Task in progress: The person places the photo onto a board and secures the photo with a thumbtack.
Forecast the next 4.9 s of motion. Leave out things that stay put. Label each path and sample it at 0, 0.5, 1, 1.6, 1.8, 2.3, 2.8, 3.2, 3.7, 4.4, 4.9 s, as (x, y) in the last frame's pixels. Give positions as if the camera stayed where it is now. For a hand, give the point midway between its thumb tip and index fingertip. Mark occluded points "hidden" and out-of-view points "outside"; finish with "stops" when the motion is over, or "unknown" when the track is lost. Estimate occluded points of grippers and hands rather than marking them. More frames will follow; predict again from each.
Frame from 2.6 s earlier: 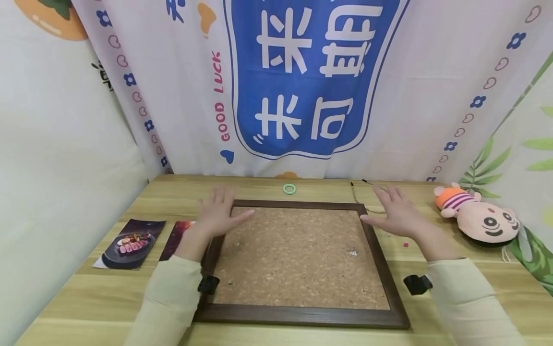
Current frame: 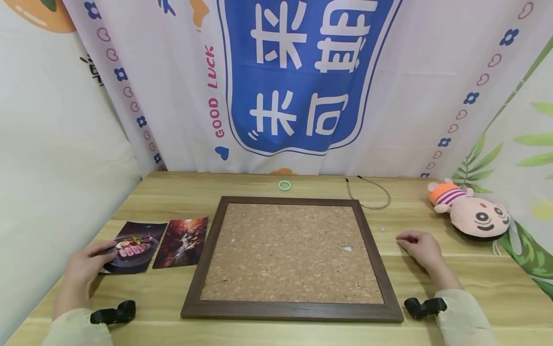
dark photo of a plate of food: hidden hidden hidden (226, 192) (246, 191) (295, 199) (323, 213) (331, 220) (333, 227) stops
bright pink thumbtack: hidden (407, 231) (406, 219) (371, 196) (362, 192) (346, 180) (341, 182) (339, 190) (339, 198) hidden hidden
right hand: (390, 238) (399, 231) (398, 217) (364, 196) (355, 191) (338, 181) (333, 182) (332, 189) (331, 197) (330, 200) (328, 204)

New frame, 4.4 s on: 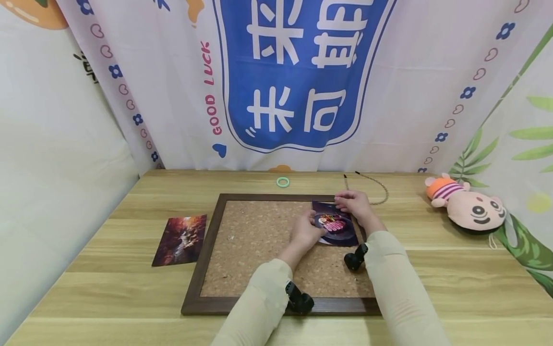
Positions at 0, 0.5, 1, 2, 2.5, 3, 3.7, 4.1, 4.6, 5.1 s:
right hand: (328, 197) (326, 200) (326, 201) (324, 202) stops

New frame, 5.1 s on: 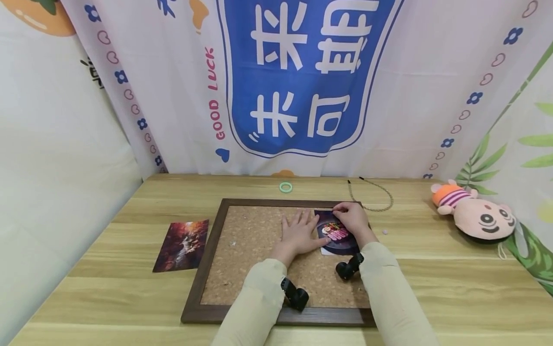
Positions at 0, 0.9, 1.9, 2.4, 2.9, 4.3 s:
red autumn forest photo: (182, 245) (182, 245) (182, 245) (182, 245) (181, 245) (172, 232)
pale lilac thumbtack: (385, 233) (385, 233) (385, 233) (385, 233) (385, 233) (391, 219)
right hand: (326, 211) (326, 207) (375, 193) (380, 211) (378, 224) (383, 219)

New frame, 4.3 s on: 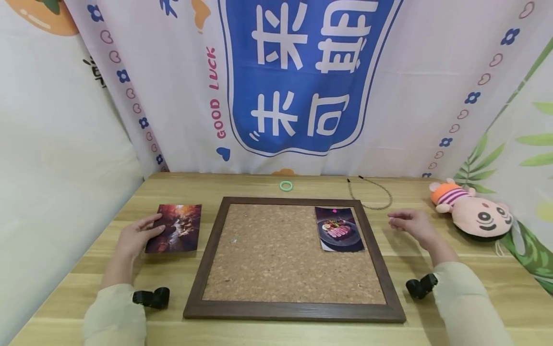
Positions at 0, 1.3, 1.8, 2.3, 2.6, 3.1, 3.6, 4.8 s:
red autumn forest photo: (175, 229) (244, 225) stops
pale lilac thumbtack: (390, 217) (269, 196) (253, 202) (246, 203) stops
left hand: (158, 218) (224, 218) (226, 220) (225, 220) (225, 221) (227, 221) (227, 222) (232, 223)
right hand: (382, 217) (261, 197) (246, 202) (238, 204) (239, 204) (241, 203) (241, 205) (241, 207)

